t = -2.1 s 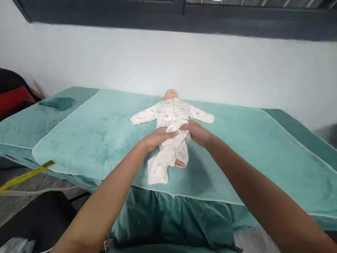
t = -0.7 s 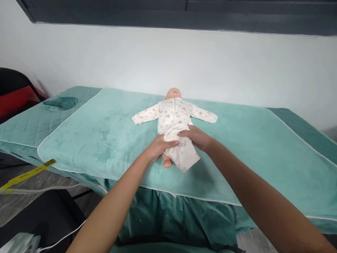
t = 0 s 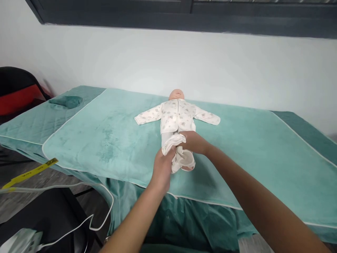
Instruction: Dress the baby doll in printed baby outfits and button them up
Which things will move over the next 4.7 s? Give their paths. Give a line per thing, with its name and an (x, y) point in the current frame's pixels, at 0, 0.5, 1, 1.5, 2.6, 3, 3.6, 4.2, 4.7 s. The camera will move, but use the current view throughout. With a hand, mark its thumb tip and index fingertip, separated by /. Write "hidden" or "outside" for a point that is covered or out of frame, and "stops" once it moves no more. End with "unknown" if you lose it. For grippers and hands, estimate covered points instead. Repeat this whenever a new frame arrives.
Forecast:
printed white baby pants: (178, 153) (172, 166) (171, 169) (172, 160) (170, 151) (170, 153) (172, 153) (171, 148) (173, 151)
left hand: (178, 146)/(178, 143) (168, 166)/(166, 162) (166, 166)/(166, 162) (166, 157)/(167, 154) (159, 146)/(160, 142) (160, 151)/(158, 145) (166, 157)/(165, 158) (156, 141)/(157, 139) (164, 150)/(164, 136)
right hand: (176, 145)/(180, 145) (175, 155)/(178, 151) (173, 158)/(179, 158) (176, 157)/(178, 155) (176, 152)/(179, 151) (181, 152)/(180, 151) (176, 150)/(176, 149) (174, 142)/(179, 144) (176, 147)/(179, 146)

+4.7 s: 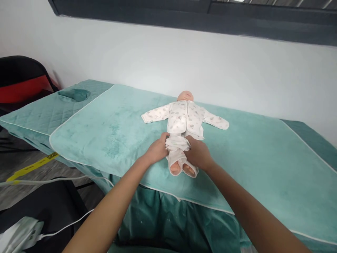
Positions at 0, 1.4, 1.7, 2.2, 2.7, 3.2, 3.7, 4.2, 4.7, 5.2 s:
printed white baby pants: (179, 152) (174, 146) (175, 147) (173, 148) (178, 150) (178, 150) (178, 150) (177, 151) (181, 152) (182, 149)
left hand: (170, 150)/(171, 137) (167, 138)/(166, 131) (167, 146)/(167, 131) (164, 135)/(166, 130) (179, 128)/(177, 122) (152, 117)/(153, 119) (163, 134)/(165, 135) (163, 133)/(161, 142) (168, 141)/(167, 142) (168, 133)/(168, 134)
right hand: (183, 148)/(186, 148) (181, 137)/(181, 137) (185, 139)/(183, 138) (181, 146)/(183, 146) (188, 131)/(191, 128) (220, 128)/(221, 133) (195, 139)/(196, 140) (193, 148)/(192, 149) (198, 146)/(200, 146) (195, 130)/(195, 120)

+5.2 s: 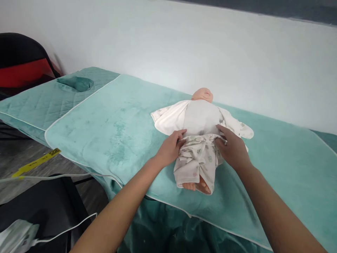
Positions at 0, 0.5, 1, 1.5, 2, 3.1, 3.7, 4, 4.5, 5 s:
printed white baby pants: (197, 160) (199, 151) (198, 153) (198, 154) (198, 154) (197, 152) (196, 152) (195, 151) (199, 151) (200, 152)
left hand: (184, 140)/(184, 141) (183, 122)/(182, 123) (192, 124)/(189, 126) (195, 131)/(189, 129) (195, 128)/(192, 130) (195, 110)/(191, 113) (192, 109)/(190, 109) (189, 110)/(189, 111) (187, 124)/(186, 124) (190, 123)/(187, 122)
right hand: (217, 139)/(216, 127) (219, 127)/(219, 125) (220, 129)/(224, 132) (222, 128)/(223, 130) (221, 128)/(222, 131) (217, 115)/(217, 119) (217, 116)/(218, 116) (220, 120)/(218, 120) (220, 124)/(219, 125) (220, 124)/(222, 128)

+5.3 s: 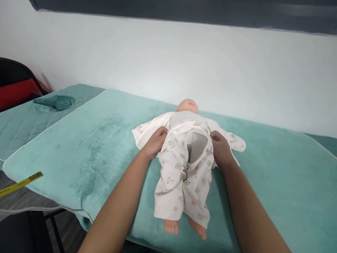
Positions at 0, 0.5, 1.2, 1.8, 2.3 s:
left hand: (171, 135)/(168, 137) (175, 136)/(171, 132) (169, 131)/(171, 130) (173, 127)/(169, 130) (174, 120)/(172, 121)
right hand: (203, 139)/(211, 141) (201, 136)/(207, 134) (206, 135)/(205, 135) (197, 127)/(198, 131) (193, 118)/(196, 121)

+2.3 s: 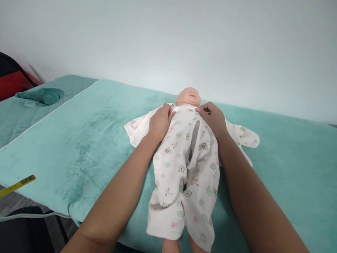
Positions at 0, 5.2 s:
printed white baby pants: (185, 172) (186, 162)
left hand: (174, 113)/(172, 114) (165, 136)/(167, 133)
right hand: (197, 110)/(200, 113) (218, 137)/(213, 132)

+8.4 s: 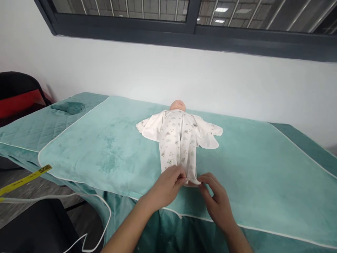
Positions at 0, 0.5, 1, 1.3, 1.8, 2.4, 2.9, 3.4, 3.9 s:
printed white baby pants: (178, 143) (180, 149) (180, 143) (181, 146) (180, 150) (182, 146) (179, 141) (180, 143) (179, 145)
left hand: (186, 178)/(184, 184) (165, 122)/(167, 120) (170, 113)/(168, 115) (166, 112)/(165, 113) (165, 118)/(168, 113) (165, 151)/(171, 145) (168, 145)/(173, 138) (166, 143)/(168, 141) (163, 143)/(161, 146)
right hand: (200, 186)/(196, 186) (200, 141)/(199, 146) (183, 113)/(186, 115) (183, 110)/(186, 112) (188, 117)/(189, 116) (191, 153)/(188, 146) (184, 145)/(183, 141) (184, 152)/(183, 146) (185, 156)/(185, 154)

